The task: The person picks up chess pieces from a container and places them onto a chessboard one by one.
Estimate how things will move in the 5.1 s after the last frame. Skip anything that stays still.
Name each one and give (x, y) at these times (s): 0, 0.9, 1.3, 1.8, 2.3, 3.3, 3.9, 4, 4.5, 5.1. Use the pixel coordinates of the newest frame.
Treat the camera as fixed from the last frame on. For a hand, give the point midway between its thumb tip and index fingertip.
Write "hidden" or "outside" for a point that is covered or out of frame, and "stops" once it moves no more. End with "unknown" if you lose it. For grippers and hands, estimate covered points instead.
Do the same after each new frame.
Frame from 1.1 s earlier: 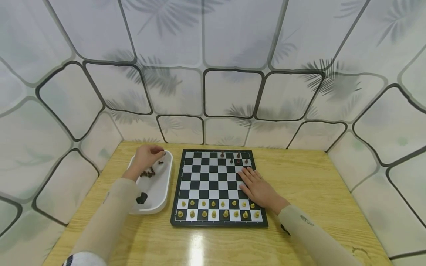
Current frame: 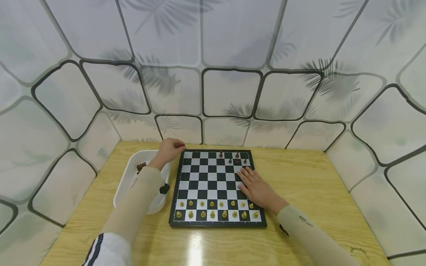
left hand: (185, 146) (189, 149) (189, 150) (189, 151) (189, 151) (175, 141) (158, 149) (157, 151) (149, 162) (150, 167)

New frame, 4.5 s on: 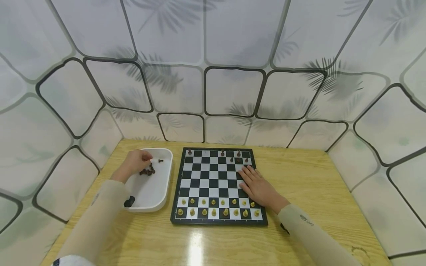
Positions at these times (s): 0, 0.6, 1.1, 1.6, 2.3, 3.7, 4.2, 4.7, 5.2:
tall dark brown chess piece: hidden hidden (156, 167) (158, 166) (155, 157) (170, 145) (179, 145) (190, 144) (199, 145)
left hand: (151, 160) (152, 165) (155, 166) (157, 167) (155, 159) (171, 147) (181, 147) (192, 147) (200, 148)

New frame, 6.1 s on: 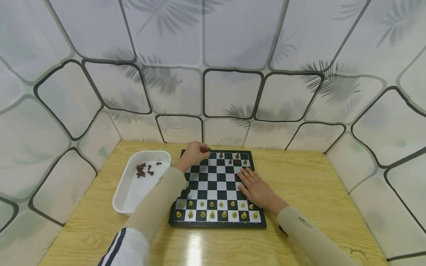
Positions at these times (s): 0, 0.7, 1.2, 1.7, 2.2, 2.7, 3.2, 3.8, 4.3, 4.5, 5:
left hand: (210, 152) (213, 152) (213, 153) (214, 152) (214, 153) (214, 153) (214, 153) (213, 153) (200, 142) (192, 141) (173, 144)

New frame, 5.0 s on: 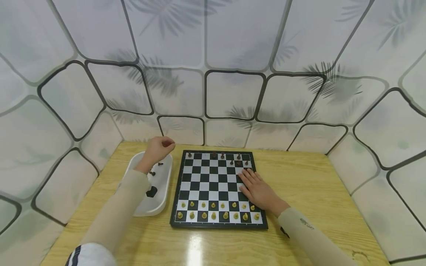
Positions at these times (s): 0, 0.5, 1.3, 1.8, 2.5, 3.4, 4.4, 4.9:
dark brown chess pawn: (160, 164) (160, 164) (160, 164) (160, 164) (160, 165) (159, 163) (164, 151) (178, 150)
left hand: (175, 144) (161, 151) (158, 161) (159, 163) (161, 164) (160, 164) (166, 152) (179, 150)

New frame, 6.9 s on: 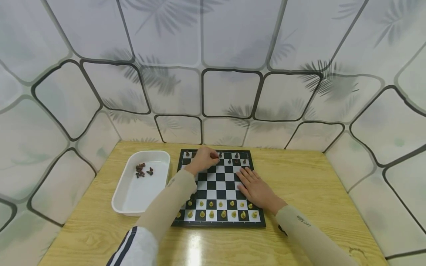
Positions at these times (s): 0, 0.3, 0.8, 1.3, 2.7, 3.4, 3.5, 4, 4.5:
left hand: (219, 159) (220, 160) (222, 160) (222, 160) (220, 157) (186, 146) (181, 146) (158, 154) (151, 163)

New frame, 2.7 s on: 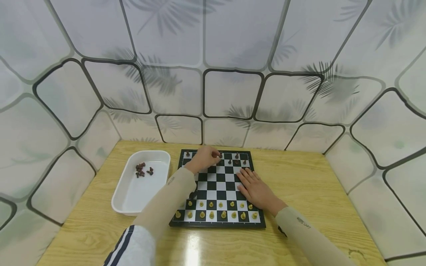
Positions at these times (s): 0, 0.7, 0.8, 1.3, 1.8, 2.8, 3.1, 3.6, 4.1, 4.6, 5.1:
small dark brown chess piece: hidden hidden hidden hidden hidden hidden hidden (150, 166) (151, 159) (154, 151) (165, 147)
left hand: (220, 158) (186, 146) (181, 146) (158, 154) (152, 162) (151, 168) (152, 169) (152, 168) (152, 160) (156, 153) (167, 150)

